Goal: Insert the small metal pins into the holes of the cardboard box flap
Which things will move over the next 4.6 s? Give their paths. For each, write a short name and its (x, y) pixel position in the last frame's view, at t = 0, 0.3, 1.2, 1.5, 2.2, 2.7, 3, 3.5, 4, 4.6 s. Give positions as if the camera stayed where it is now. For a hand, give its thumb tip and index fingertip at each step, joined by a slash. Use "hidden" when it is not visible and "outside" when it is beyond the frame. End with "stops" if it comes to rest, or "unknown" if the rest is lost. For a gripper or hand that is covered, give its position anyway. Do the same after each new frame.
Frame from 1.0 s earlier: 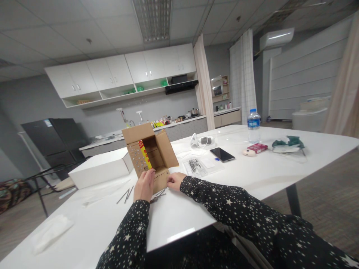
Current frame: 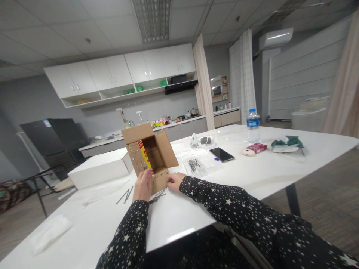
left hand: (151, 174)/(153, 170) (151, 174)/(152, 170) (149, 177)/(149, 178) (149, 177)/(149, 179) (153, 178)/(150, 179) (153, 179)/(151, 179) (154, 180)/(152, 181) (155, 178)/(153, 179) (159, 181)/(157, 181) (156, 185)/(155, 183)

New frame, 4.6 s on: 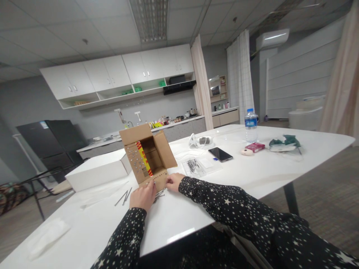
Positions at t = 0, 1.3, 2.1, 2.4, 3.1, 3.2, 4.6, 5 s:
left hand: (155, 186)/(154, 184) (147, 186)/(148, 185) (146, 183)/(146, 182) (147, 183)/(146, 183) (147, 182)/(147, 177) (148, 182)/(148, 177) (149, 184)/(150, 181) (156, 190)/(157, 190)

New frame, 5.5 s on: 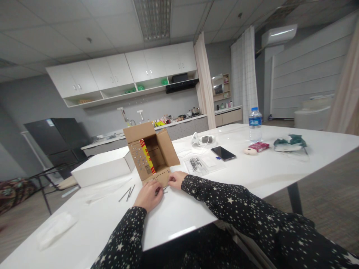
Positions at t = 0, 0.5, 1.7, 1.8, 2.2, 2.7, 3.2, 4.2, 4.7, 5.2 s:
left hand: (161, 189)/(162, 192) (160, 190)/(161, 191) (162, 189)/(162, 191) (163, 188)/(162, 190) (165, 188)/(162, 191) (166, 190)/(164, 192) (165, 188)/(164, 190) (162, 184)/(160, 185) stops

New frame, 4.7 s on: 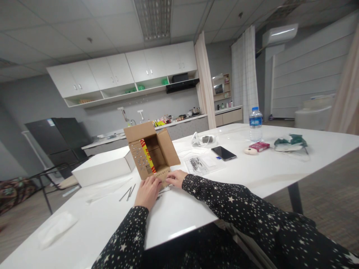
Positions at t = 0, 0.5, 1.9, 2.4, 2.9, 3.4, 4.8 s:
small metal pin: (163, 181) (160, 180) (152, 178) (153, 178) (155, 177) stops
left hand: (161, 184)/(161, 184) (158, 184)/(159, 183) (151, 181)/(151, 181) (152, 181)/(153, 180) (154, 181)/(154, 180) (155, 180)/(156, 179) (154, 178)/(154, 176)

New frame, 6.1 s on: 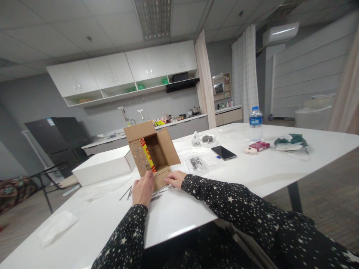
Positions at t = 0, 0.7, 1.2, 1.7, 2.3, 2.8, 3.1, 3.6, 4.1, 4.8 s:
left hand: (152, 177)/(152, 175) (153, 178)/(153, 177) (155, 181)/(156, 180) (161, 189)/(163, 189) stops

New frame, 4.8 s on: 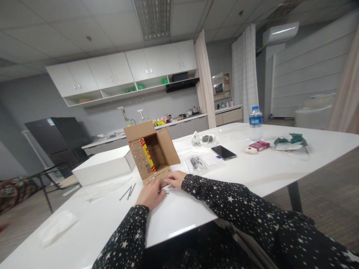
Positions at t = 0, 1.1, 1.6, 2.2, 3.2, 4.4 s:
small metal pin: (165, 186) (158, 180) (154, 177) stops
left hand: (162, 190)/(161, 189) (159, 183)/(158, 184) (155, 180)/(155, 179) stops

